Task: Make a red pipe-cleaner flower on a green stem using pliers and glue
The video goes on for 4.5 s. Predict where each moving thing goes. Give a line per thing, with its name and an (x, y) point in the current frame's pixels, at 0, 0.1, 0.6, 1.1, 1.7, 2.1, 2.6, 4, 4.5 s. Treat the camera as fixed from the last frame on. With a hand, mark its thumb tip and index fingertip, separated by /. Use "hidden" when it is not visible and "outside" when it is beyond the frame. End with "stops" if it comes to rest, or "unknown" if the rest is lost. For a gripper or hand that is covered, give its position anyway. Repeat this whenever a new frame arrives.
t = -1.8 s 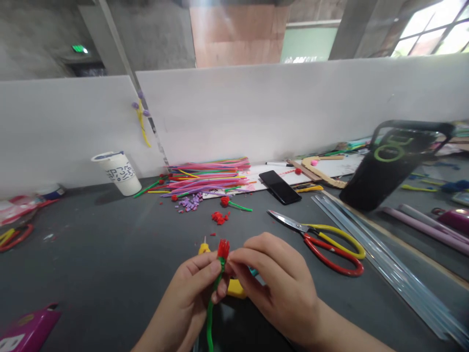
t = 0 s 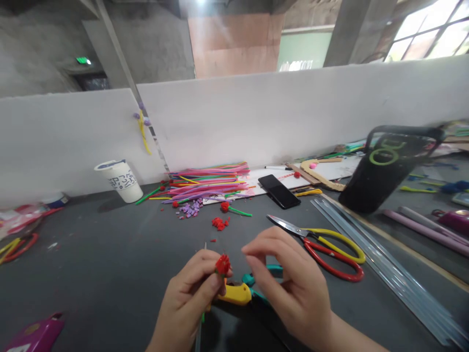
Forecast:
red pipe-cleaner flower with long green stem: (219, 277) (219, 276) (228, 268) (231, 220) (235, 252) (248, 256) (248, 253) (255, 250) (254, 257)
left hand: (227, 274)/(234, 281) (222, 273)/(230, 280) (229, 266)/(239, 270) (223, 226)/(237, 220) (239, 247)/(244, 250) (248, 249)/(246, 255) (248, 247)/(248, 242) unknown
right hand: (254, 255)/(246, 259) (251, 246)/(244, 253) (233, 264)/(231, 266) (245, 196)/(237, 202) (257, 240)/(244, 246) (243, 263)/(248, 280) (256, 259)/(245, 276) (266, 256)/(258, 246) (268, 270)/(260, 256)

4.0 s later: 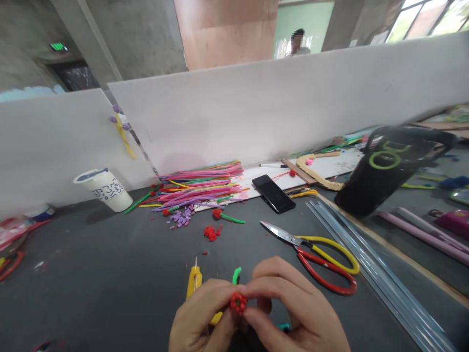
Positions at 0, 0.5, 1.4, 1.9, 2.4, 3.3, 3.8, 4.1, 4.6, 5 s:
red pipe-cleaner flower with long green stem: (237, 298) (237, 305) (237, 298) (238, 298) (235, 296) (238, 305) (241, 309) (239, 303) (233, 299) (235, 319)
right hand: (250, 302)/(240, 296) (252, 318)/(241, 309) (251, 305)/(240, 300) (252, 303)/(239, 300) (247, 304)/(237, 291) (249, 298)/(237, 291) (237, 292)/(239, 293) (255, 262)/(248, 257) (248, 263)/(247, 253) (244, 271)/(243, 264)

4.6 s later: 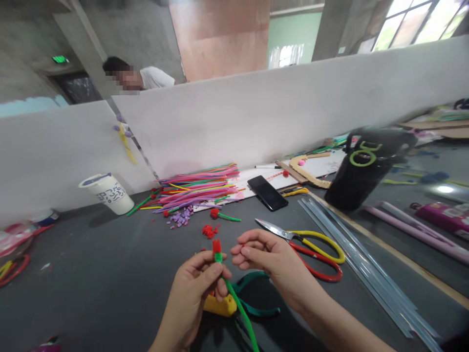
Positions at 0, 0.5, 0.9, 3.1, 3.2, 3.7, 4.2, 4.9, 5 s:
red pipe-cleaner flower with long green stem: (227, 282) (229, 298) (229, 300) hidden (194, 252) (191, 270) (184, 279) (180, 274) (179, 279)
yellow hot glue gun: (215, 304) (215, 304) (215, 304) (219, 215) (221, 218) (255, 219) (221, 212) (225, 208) (226, 207)
pile of red pipe-cleaner petals: (210, 232) (210, 232) (210, 232) (208, 233) (210, 240) (213, 264) stops
red pipe-cleaner flower with short green stem: (223, 216) (223, 216) (223, 216) (223, 216) (223, 216) (223, 216) (213, 216) (194, 226) (194, 226)
left hand: (225, 260)/(226, 261) (226, 268)/(229, 264) (235, 274)/(238, 270) unknown
right hand: (240, 249)/(240, 243) (236, 256)/(236, 252) (234, 262)/(234, 267) (204, 216)/(201, 214) (205, 222)/(201, 221) (235, 225)/(231, 219) (216, 218)/(219, 211) unknown

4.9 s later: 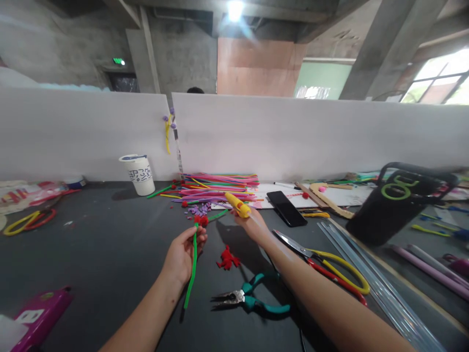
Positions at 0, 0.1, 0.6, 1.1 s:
red pipe-cleaner flower with long green stem: (194, 260) (195, 264) (225, 289) (248, 290)
yellow hot glue gun: (249, 208) (250, 207) (269, 248) (287, 254)
left hand: (193, 224)/(197, 222) (198, 226)/(201, 227) (239, 256)/(237, 259) (255, 273)/(257, 276)

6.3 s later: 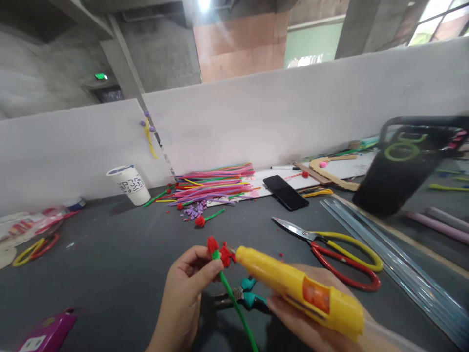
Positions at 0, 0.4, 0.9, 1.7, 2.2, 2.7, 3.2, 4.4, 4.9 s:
red pipe-cleaner flower with long green stem: (225, 282) (236, 296) (241, 300) (242, 308) (243, 304) (240, 303) (241, 304) (243, 302) (246, 302)
yellow hot glue gun: hidden (282, 259) (273, 259) (274, 275) (274, 280) (276, 283) (286, 306) (315, 306) (296, 311)
left hand: (225, 261)/(217, 261) (243, 288)/(239, 287) (247, 294)/(243, 290) (246, 295)/(249, 293) (241, 293)/(247, 299) (243, 293)/(249, 298) (242, 290)/(244, 294) (240, 295)/(248, 297) (247, 298)/(253, 298)

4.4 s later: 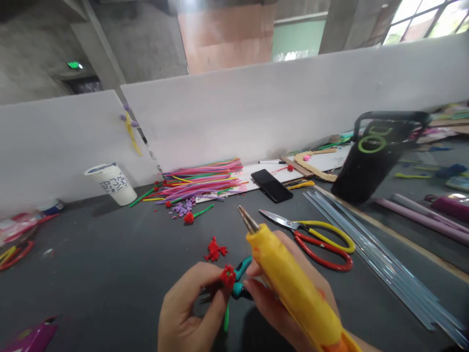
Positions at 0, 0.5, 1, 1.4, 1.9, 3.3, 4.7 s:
red pipe-cleaner flower with long green stem: (228, 292) (230, 292) (229, 291) (229, 292) (220, 286) (227, 266) (229, 284)
yellow hot glue gun: (292, 288) (276, 295) (268, 297) (266, 301) (284, 279) (257, 256) (264, 267)
left hand: (225, 286)/(232, 287) (231, 287)/(237, 288) (231, 286)/(239, 286) (232, 289)/(240, 288) (220, 268)/(217, 265) (230, 266)/(230, 268) (225, 283)/(236, 282)
right hand: (251, 272)/(252, 278) (243, 278)/(241, 283) (242, 276)/(239, 279) (246, 277)/(235, 281) (245, 267)/(246, 270) (234, 265)/(228, 265) (228, 277)/(233, 276)

